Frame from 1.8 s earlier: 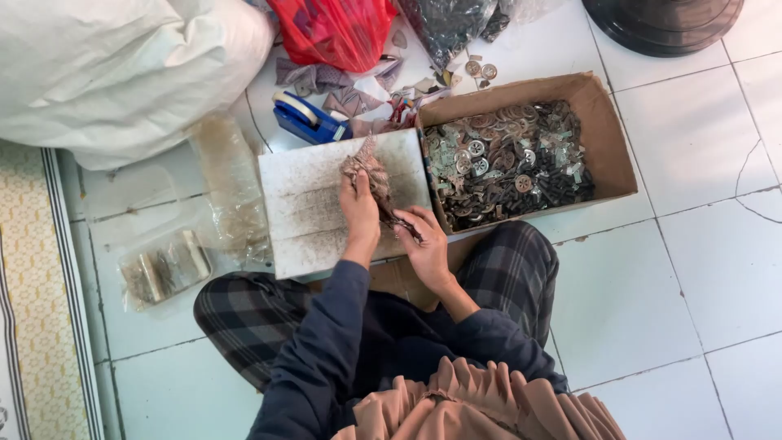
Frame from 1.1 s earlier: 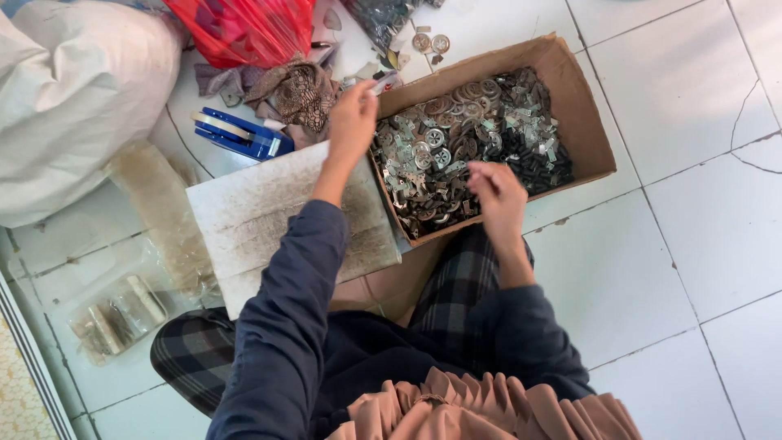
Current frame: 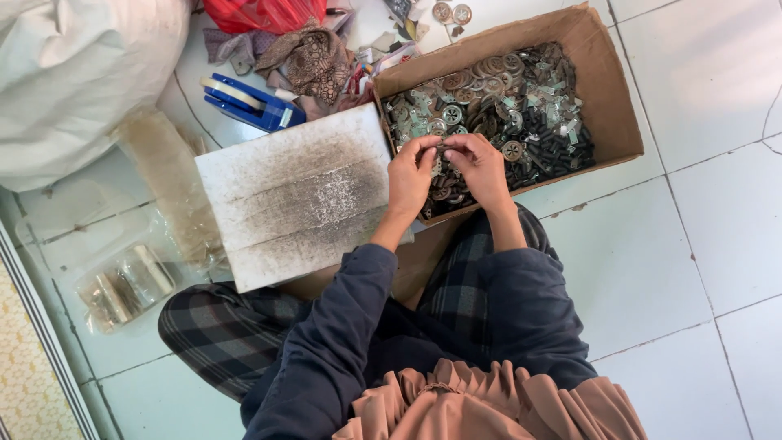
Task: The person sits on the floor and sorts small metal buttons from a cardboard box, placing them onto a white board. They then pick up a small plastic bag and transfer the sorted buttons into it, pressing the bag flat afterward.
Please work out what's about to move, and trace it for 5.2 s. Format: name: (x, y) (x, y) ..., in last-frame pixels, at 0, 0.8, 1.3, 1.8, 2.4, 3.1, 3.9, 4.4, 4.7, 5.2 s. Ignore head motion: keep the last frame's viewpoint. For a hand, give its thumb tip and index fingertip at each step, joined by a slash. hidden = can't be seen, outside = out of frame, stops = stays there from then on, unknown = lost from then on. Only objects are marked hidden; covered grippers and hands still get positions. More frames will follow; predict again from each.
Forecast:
small flat metal piece: (440, 147) (456, 162) (320, 188) (314, 198) stops
left hand: (431, 148)/(437, 137) (451, 173)/(449, 154) (323, 204)/(313, 189) (353, 167)/(354, 152) (427, 96)/(430, 85) (427, 101)/(430, 92) (437, 111)/(435, 112) (441, 140)/(444, 136) (439, 152)/(440, 153) (432, 159)/(430, 142)
right hand: (447, 152)/(446, 143) (464, 150)/(458, 132) (319, 190)/(308, 179) (380, 130)/(375, 122) (451, 81)/(451, 69) (448, 101)/(450, 79) (451, 99)/(454, 100) (451, 143)/(449, 133) (435, 160)/(438, 138) (442, 152)/(446, 140)

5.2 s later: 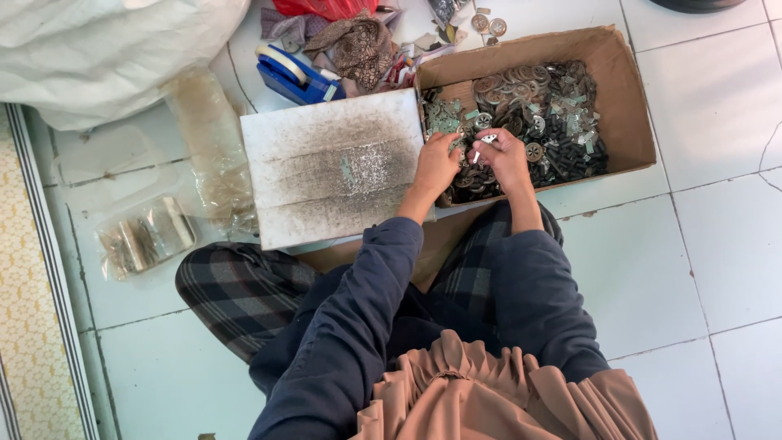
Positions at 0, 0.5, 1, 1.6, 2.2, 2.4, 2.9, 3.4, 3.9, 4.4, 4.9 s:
small flat metal piece: (484, 144) (397, 163) (355, 162) (354, 171) stops
small flat metal piece: hidden hidden hidden hidden hidden (467, 149) (380, 166) (367, 172) (364, 165) stops
left hand: (463, 150)/(462, 134) (379, 185)/(386, 174) (350, 179)/(337, 163) (453, 144)/(456, 139) (452, 158)/(454, 166) (460, 148)/(460, 147) (371, 166)/(374, 161) (357, 174)/(361, 170) (354, 177)/(360, 167) (351, 173)/(357, 164) (411, 143)/(424, 136)
right hand: (474, 144)/(477, 133) (399, 150)/(391, 144) (352, 159)/(349, 151) (466, 131)/(466, 124) (470, 151)/(464, 146) (471, 145)/(471, 138) (383, 171)/(380, 163) (363, 180)/(361, 175) (366, 181)/(363, 171) (366, 182)/(367, 164) (456, 125)/(451, 113)

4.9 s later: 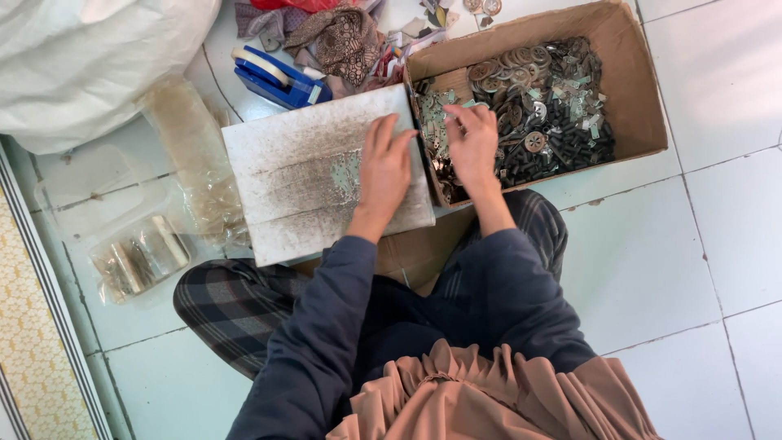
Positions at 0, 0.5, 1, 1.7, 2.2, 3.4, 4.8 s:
left hand: (404, 143)/(418, 134) (442, 140)/(440, 143) (446, 141)/(444, 142) (452, 144)/(444, 148) (444, 147)/(444, 147) (449, 137)/(449, 138) (387, 176)/(386, 167)
right hand: (451, 119)/(445, 107) (453, 135)/(454, 126) (457, 136)/(462, 132) (468, 133)/(469, 125) (459, 137)/(460, 131) (461, 127)/(465, 124) (410, 115)/(406, 106)

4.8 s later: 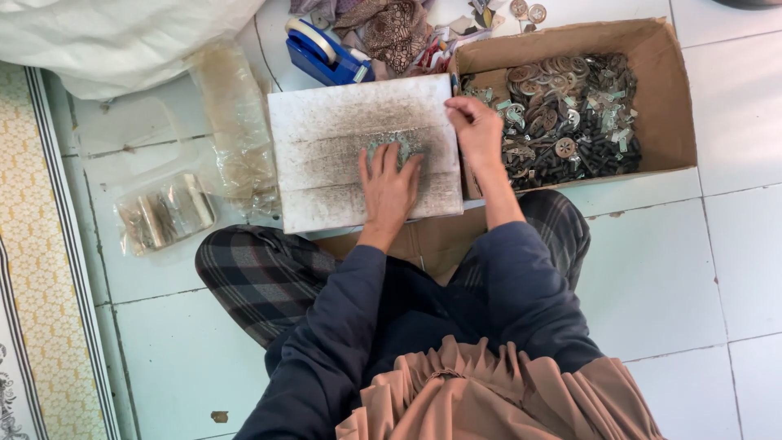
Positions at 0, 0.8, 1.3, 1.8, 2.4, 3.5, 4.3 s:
small flat metal piece: hidden hidden (490, 121) (408, 145) stops
left hand: (418, 166)/(418, 158) (482, 144)/(481, 151) (490, 128)/(487, 129) (399, 179)/(400, 166) (424, 154)/(425, 142) (468, 126)/(470, 116) (502, 95)/(499, 88)
right hand: (447, 111)/(444, 101) (492, 142)/(490, 136) (494, 119)/(500, 105) (412, 136)/(409, 123) (470, 107)/(471, 93) (483, 133)/(491, 132) (502, 111)/(502, 107)

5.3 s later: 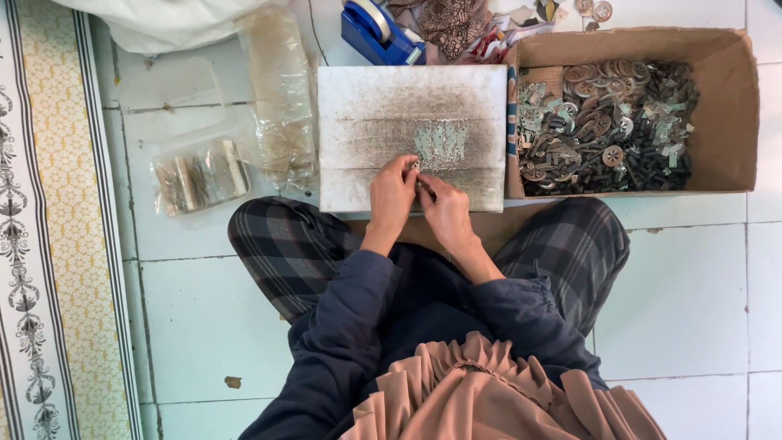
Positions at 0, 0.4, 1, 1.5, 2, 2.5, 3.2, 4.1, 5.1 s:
small flat metal piece: hidden hidden hidden hidden hidden (516, 141) (431, 167) stops
left hand: (416, 169)/(416, 159) (411, 172)/(408, 163) (537, 131)/(547, 117) (517, 114)/(513, 113) (527, 116)/(526, 115) (516, 133)/(524, 133) (415, 170)/(414, 161) (534, 134)/(532, 138) (562, 115)/(559, 103)
right hand: (417, 189)/(415, 177) (417, 190)/(413, 182) (550, 117)/(548, 111) (528, 128)/(531, 121) (535, 125)/(539, 127) (522, 148)/(527, 139) (430, 180)/(432, 172) (563, 129)/(560, 119) (561, 120)/(557, 114)

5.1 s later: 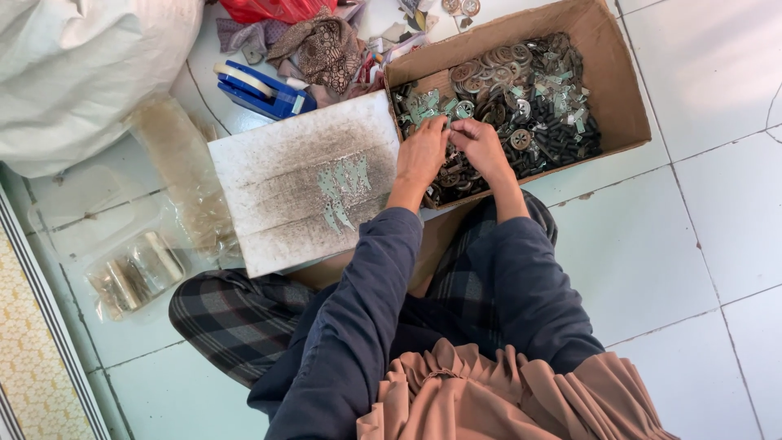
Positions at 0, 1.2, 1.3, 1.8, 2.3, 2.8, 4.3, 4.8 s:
small flat metal piece: (447, 128) (349, 208) (349, 208) (351, 209) (351, 209) (351, 209) (351, 209) hidden
small flat metal piece: hidden hidden hidden hidden hidden (476, 141) (359, 209) hidden
left hand: (447, 130)/(444, 119) (346, 234)/(344, 228) (348, 230)/(345, 225) (417, 173)/(421, 164) (436, 161)/(435, 161) (430, 141)/(432, 155) (349, 242)/(349, 233) (380, 212)/(377, 203)
right hand: (451, 134)/(446, 129) (349, 208)/(344, 184) (351, 208)/(344, 185) (449, 148)/(448, 136) (455, 170)/(459, 157) (473, 139)/(473, 137) (362, 201)/(358, 184) (406, 164)/(403, 155)

